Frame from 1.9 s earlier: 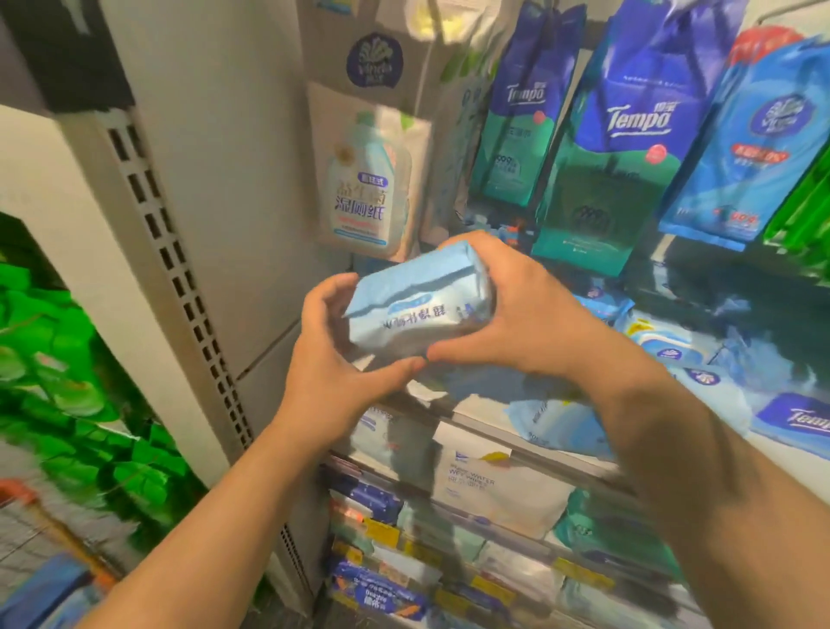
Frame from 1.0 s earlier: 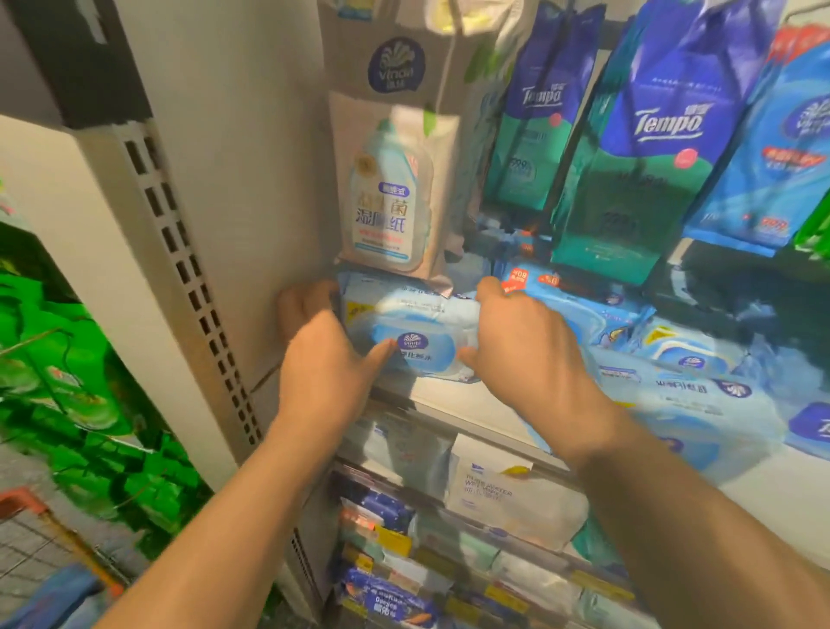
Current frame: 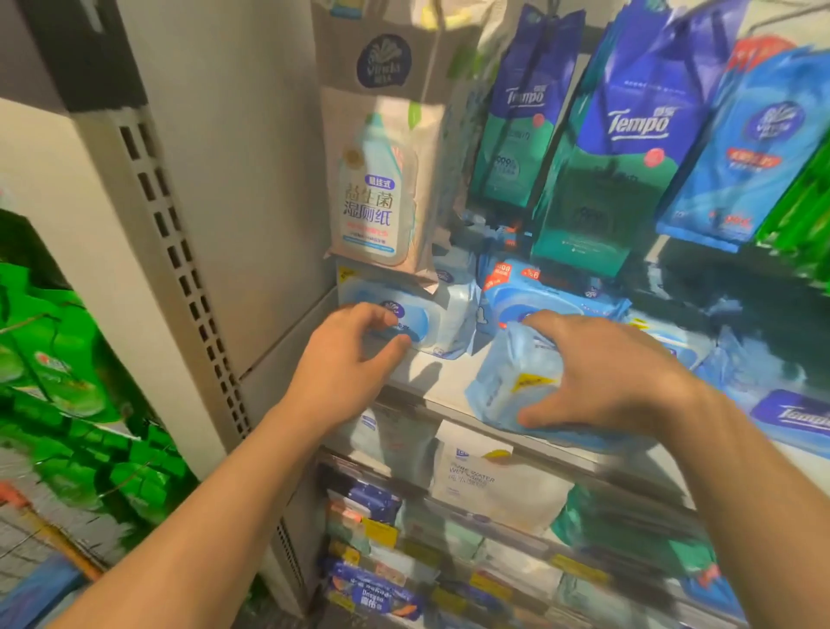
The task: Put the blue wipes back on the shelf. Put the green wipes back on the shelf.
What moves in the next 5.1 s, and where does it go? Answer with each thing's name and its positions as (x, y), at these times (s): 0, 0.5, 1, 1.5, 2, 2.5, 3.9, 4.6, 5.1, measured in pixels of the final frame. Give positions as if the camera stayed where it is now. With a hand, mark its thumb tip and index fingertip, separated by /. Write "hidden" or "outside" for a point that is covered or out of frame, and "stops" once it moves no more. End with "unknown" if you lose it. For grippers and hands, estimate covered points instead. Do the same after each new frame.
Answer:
light blue Vinda wipes pack: (551, 383) (453, 349) (424, 345) (388, 325) (405, 327) stops
left hand: (404, 337)/(397, 326) (387, 329)/(384, 301) (385, 358)/(367, 319) (335, 331)/(318, 336) (344, 419)/(287, 345) outside outside outside outside
right hand: (515, 417)/(515, 331) (456, 388)/(488, 285) (444, 391)/(461, 358) (399, 368)/(436, 335) (414, 440)/(464, 413) outside/(342, 624) outside outside outside

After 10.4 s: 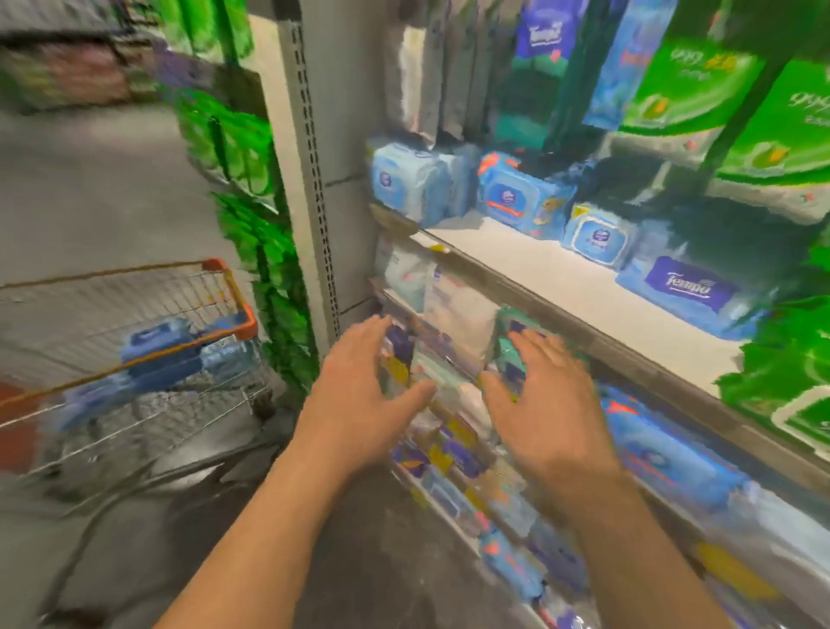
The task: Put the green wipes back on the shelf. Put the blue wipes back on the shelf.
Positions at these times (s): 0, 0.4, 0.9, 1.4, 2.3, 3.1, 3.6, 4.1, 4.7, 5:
blue Tempo wipes pack: (156, 337) (156, 337) (156, 337) (156, 337) (156, 337) (161, 345) (166, 351) (168, 355) (151, 370) (149, 373)
left hand: (438, 379)/(390, 310) (117, 377)/(73, 339) outside (22, 284)/outside (56, 296)/(57, 305) (129, 331)/(147, 346) (138, 330)/(149, 345) (138, 343)/(151, 349) (120, 361)/(132, 360) (114, 364)/(131, 367)
right hand: (489, 369)/(517, 330) (224, 363)/(264, 330) (108, 328)/(141, 299) (116, 278)/(135, 269) (129, 290)/(152, 287) (153, 319)/(178, 335) (164, 330)/(184, 335) (154, 328)/(181, 327) (129, 354)/(163, 341) (131, 352)/(168, 335)

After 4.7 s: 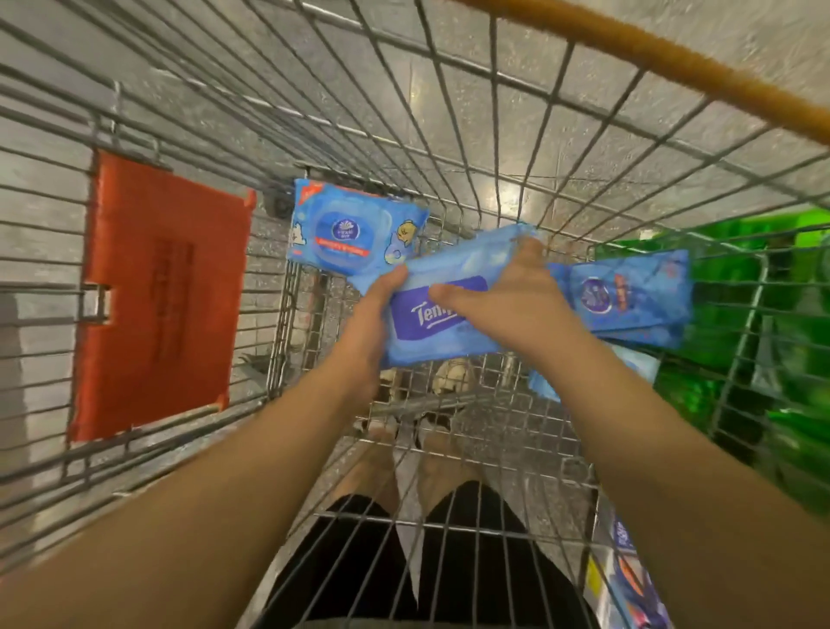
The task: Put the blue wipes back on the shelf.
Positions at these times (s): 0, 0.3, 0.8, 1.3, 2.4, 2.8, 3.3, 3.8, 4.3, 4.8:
right hand: (434, 291)/(510, 244) (440, 281)/(527, 225) (433, 284)/(496, 254) (448, 287)/(464, 272) unknown

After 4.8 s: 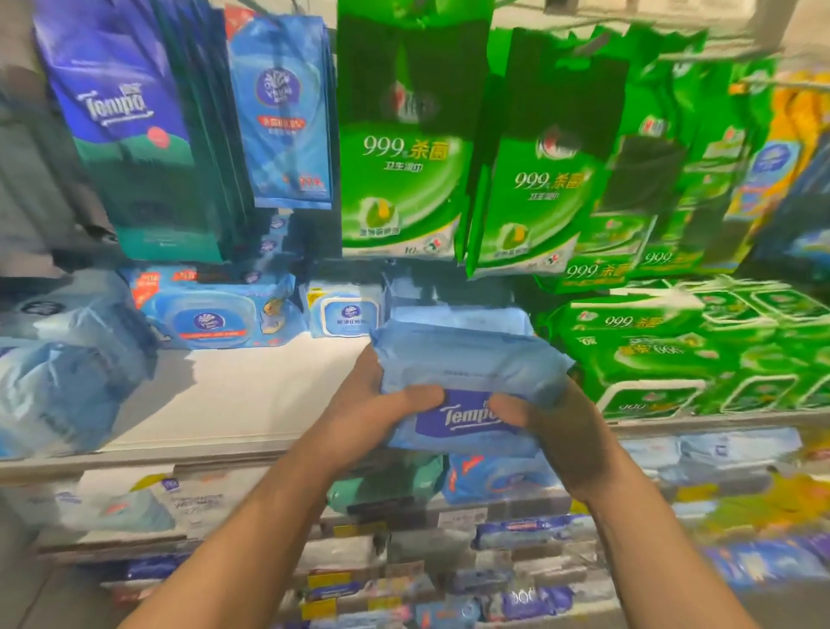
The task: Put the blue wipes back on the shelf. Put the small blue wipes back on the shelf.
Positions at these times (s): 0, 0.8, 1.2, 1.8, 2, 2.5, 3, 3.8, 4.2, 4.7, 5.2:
blue Tempo wipes pack: (472, 396) (480, 414) (461, 408) (424, 333) (439, 319) (469, 312) (481, 311) (376, 408) stops
blue Tempo wipes pack: (460, 322) (464, 327) (461, 349) (456, 379) stops
left hand: (439, 399)/(430, 351) (462, 404)/(452, 365) (436, 409)/(428, 365) (353, 282)/(385, 311) (368, 260)/(411, 282) (422, 272)/(391, 274) (423, 280)/(406, 283) (365, 463)/(263, 372) outside unknown
right hand: (490, 407)/(485, 378) (492, 401)/(509, 370) (479, 367)/(484, 375) (443, 336)/(473, 302) (454, 314)/(488, 295) (475, 342)/(543, 287) (493, 348)/(517, 363) (393, 437)/(400, 414) outside/(149, 519) unknown

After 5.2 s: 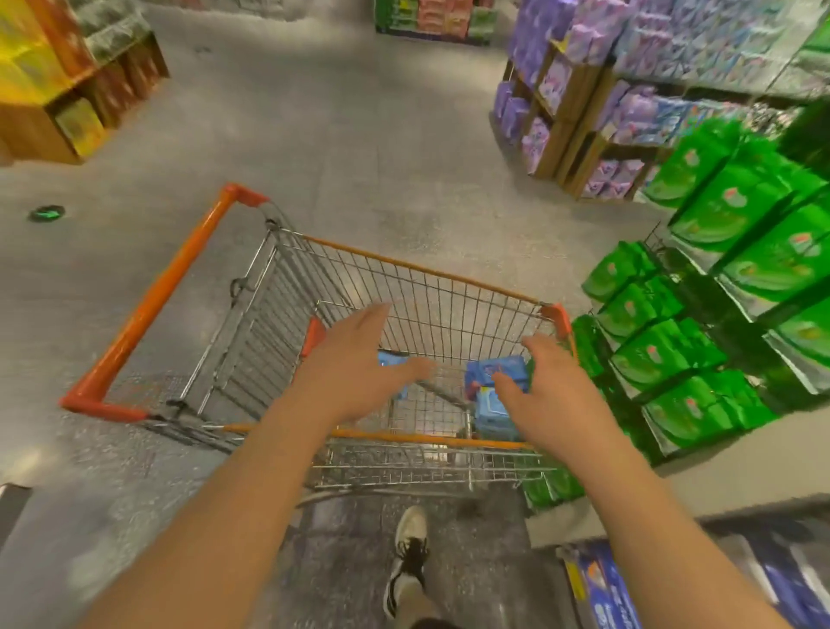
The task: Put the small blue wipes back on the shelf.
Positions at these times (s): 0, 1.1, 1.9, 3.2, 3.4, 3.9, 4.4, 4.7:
small blue Vinda cartoon wipes pack: (393, 366) (393, 366) (386, 365) (570, 260) (696, 310) outside hidden hidden
left hand: (430, 356)/(390, 296) (380, 336)/(374, 340) (375, 354)/(366, 356) (563, 230)/(565, 224) (705, 261)/(690, 256) outside unknown
right hand: (494, 370)/(523, 332) (421, 335)/(427, 344) (389, 359)/(400, 372) (608, 235)/(602, 258) (767, 288)/(745, 305) unknown

